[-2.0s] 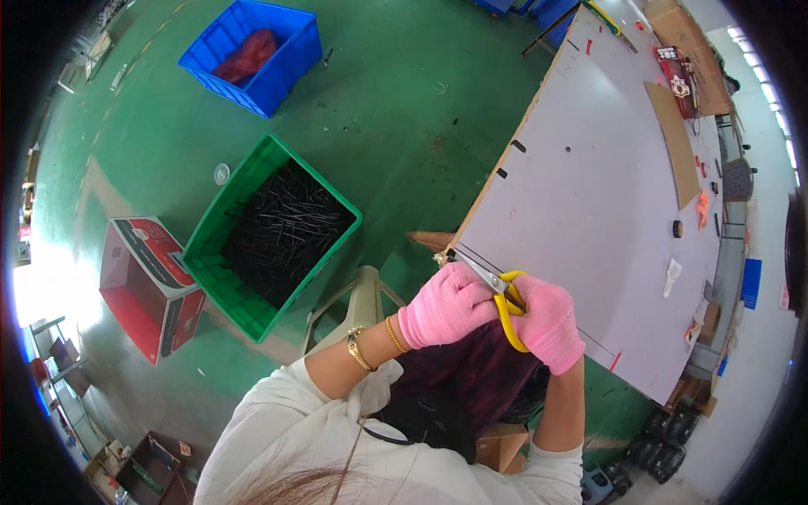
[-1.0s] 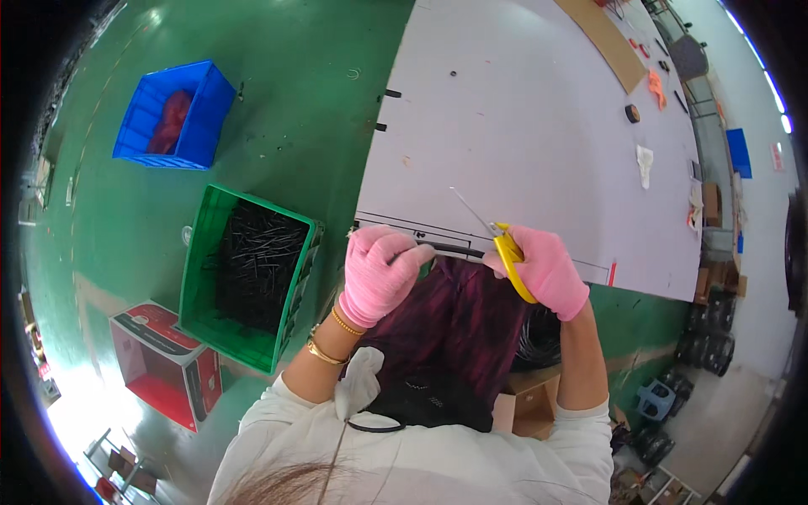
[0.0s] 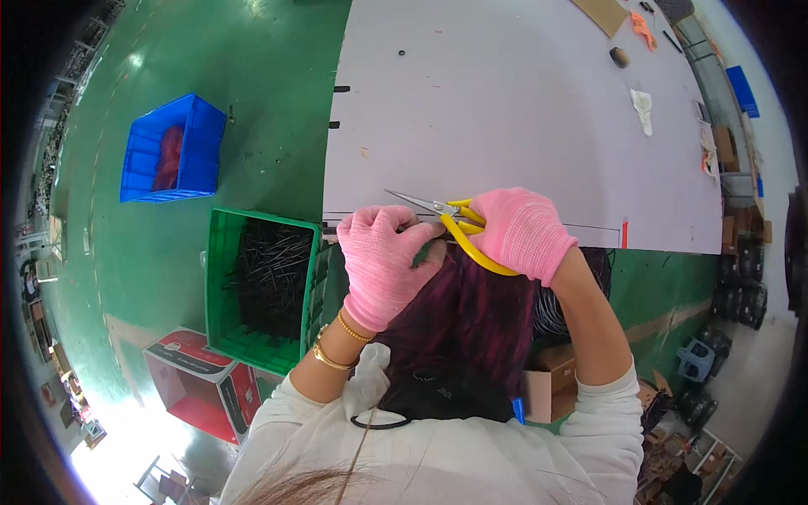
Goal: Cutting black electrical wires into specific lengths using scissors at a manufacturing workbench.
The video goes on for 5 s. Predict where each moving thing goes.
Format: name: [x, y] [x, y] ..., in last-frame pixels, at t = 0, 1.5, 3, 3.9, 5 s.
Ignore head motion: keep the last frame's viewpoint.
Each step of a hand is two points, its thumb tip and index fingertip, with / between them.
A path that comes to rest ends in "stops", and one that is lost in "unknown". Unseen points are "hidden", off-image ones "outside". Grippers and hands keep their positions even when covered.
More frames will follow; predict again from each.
yellow-handled scissors: [453, 216] [457, 337] [457, 348] [432, 237] [413, 228]
bunch of long black wires: [427, 221] [472, 266] [502, 285] [352, 229] [341, 223]
left hand: [433, 245]/[434, 228] [431, 268]/[430, 260] [447, 307]/[472, 283] [402, 276]/[406, 266] [400, 255]/[397, 247]
right hand: [466, 230]/[486, 224] [440, 340]/[446, 347] [431, 359]/[445, 363] [428, 252]/[450, 236] [412, 244]/[430, 225]

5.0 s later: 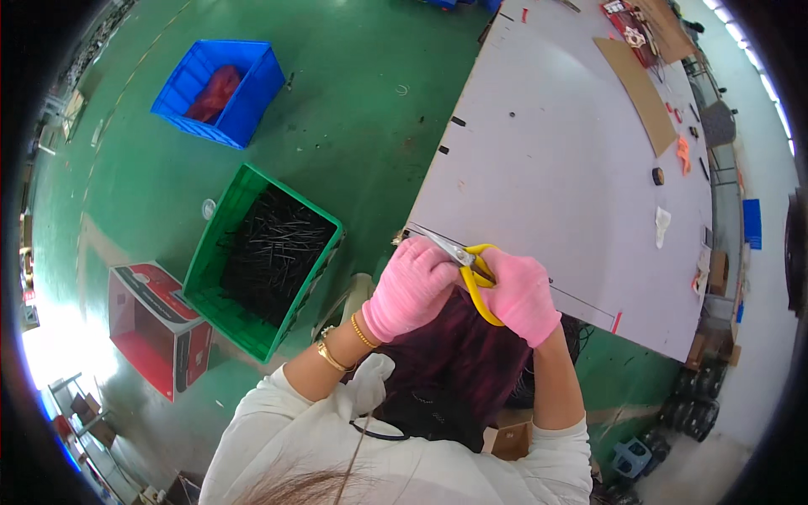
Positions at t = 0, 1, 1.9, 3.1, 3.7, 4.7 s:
yellow-handled scissors: [470, 264] [508, 266] [501, 263] [461, 359] [457, 356] [465, 360]
bunch of long black wires: [408, 235] [472, 272] [484, 270] [510, 311] stops
left hand: [449, 282]/[456, 275] [444, 276]/[457, 275] [480, 281]/[488, 269] [471, 301]/[480, 299] [472, 304]/[478, 298] [475, 306]/[479, 298]
right hand: [466, 277]/[484, 266] [509, 280]/[524, 279] [503, 277]/[520, 276] [441, 356]/[440, 362] [448, 349]/[432, 358] [445, 362]/[440, 362]

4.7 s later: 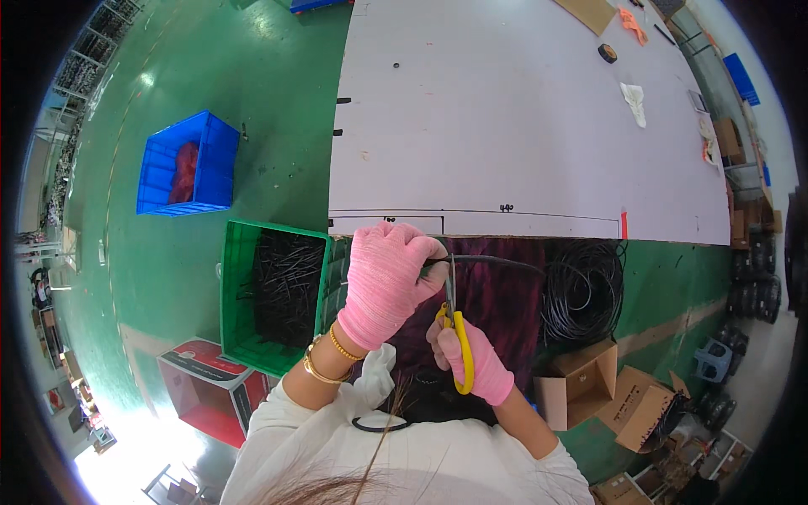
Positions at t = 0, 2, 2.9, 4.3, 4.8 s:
yellow-handled scissors: [456, 323] [527, 338] [430, 230] [482, 216] [459, 214]
bunch of long black wires: [473, 259] [503, 274] [359, 228] [434, 232] [426, 234]
left hand: [436, 265]/[434, 256] [455, 303]/[480, 281] [411, 264]/[414, 253] [407, 249]/[410, 243] [396, 249]/[404, 244]
right hand: [430, 331]/[435, 333] [491, 330]/[503, 323] [431, 246]/[445, 226] [467, 234]/[492, 226] [467, 229]/[489, 220]

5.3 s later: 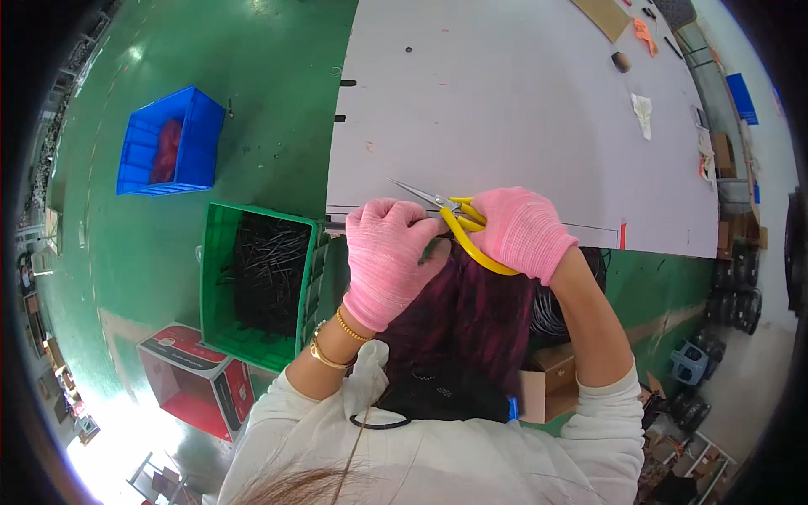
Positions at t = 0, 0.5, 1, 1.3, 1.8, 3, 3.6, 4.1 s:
yellow-handled scissors: [453, 211] [450, 212] [524, 280] [456, 326] [449, 322] [456, 343] [499, 284] [440, 226]
bunch of long black wires: [434, 218] [431, 218] [461, 244] [474, 255] [474, 260] [511, 291] [452, 255] [352, 219]
left hand: [435, 244]/[438, 226] [436, 241]/[436, 227] [426, 250]/[425, 240] [427, 261]/[432, 253] [434, 265]/[435, 258] [457, 308]/[480, 285] [277, 287]/[274, 257] [413, 258]/[415, 245]
right hand: [466, 229]/[488, 223] [466, 231]/[482, 223] [482, 280]/[498, 281] [427, 339]/[443, 337] [421, 333]/[432, 334] [431, 353]/[444, 356] [474, 285]/[494, 280] [435, 245]/[452, 232]

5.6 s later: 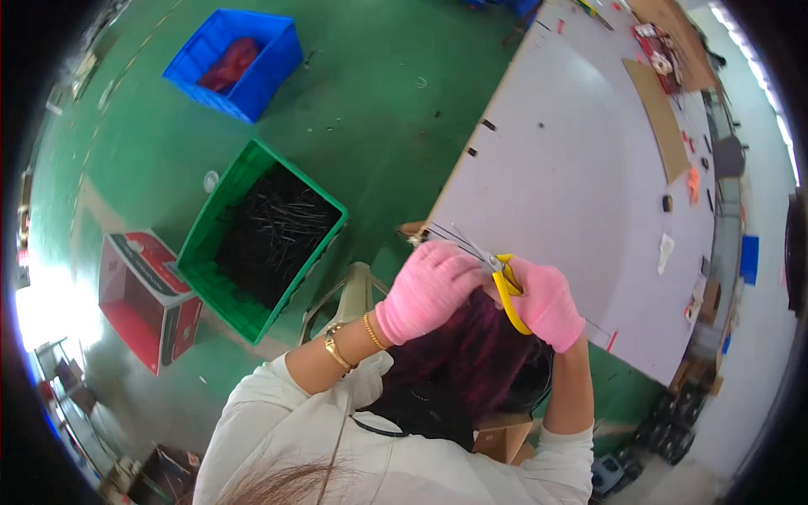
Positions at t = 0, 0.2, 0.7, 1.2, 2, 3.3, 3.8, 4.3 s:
yellow-handled scissors: [501, 271] [532, 282] [518, 278] [511, 274] [511, 280] [458, 368] stops
bunch of long black wires: [486, 269] [498, 285] [491, 284] [499, 285] [495, 282] [517, 334] stops
left hand: [467, 287]/[482, 277] [459, 283]/[483, 277] [456, 280]/[478, 276] [486, 294]/[497, 280] [488, 288]/[494, 277] [480, 321]/[492, 319] stops
right hand: [493, 286]/[513, 281] [519, 296]/[530, 299] [517, 294]/[532, 294] [518, 292]/[528, 293] [515, 300]/[526, 291] [454, 361]/[435, 372] [442, 370]/[441, 364] [446, 370]/[440, 368]

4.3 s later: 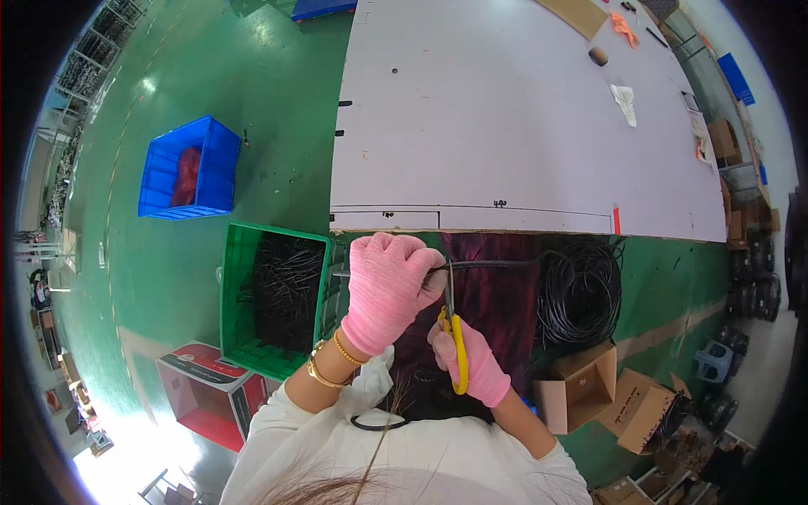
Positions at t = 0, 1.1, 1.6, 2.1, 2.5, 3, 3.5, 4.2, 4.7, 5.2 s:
yellow-handled scissors: [454, 326] [471, 350] [510, 289] [476, 326] [499, 314] [481, 309] [484, 310] [494, 230] stops
bunch of long black wires: [476, 264] [499, 286] hidden hidden hidden [458, 323] [424, 275] [384, 205] [372, 221] [379, 227]
left hand: [433, 270]/[434, 262] [457, 303]/[478, 283] [459, 304]/[475, 264] [458, 343]/[478, 293] [280, 288]/[272, 288] [459, 340]/[476, 317] [431, 297]/[433, 285] [424, 246]/[432, 228] [429, 238]/[435, 221] [438, 241]/[438, 228]
right hand: [437, 332]/[430, 332] [446, 351]/[455, 355] [485, 289]/[495, 286] [450, 331]/[465, 316] [467, 324]/[482, 311] [451, 323]/[469, 307] [458, 314]/[470, 303] [492, 240]/[507, 231] [481, 242]/[505, 229] [480, 243]/[503, 232]

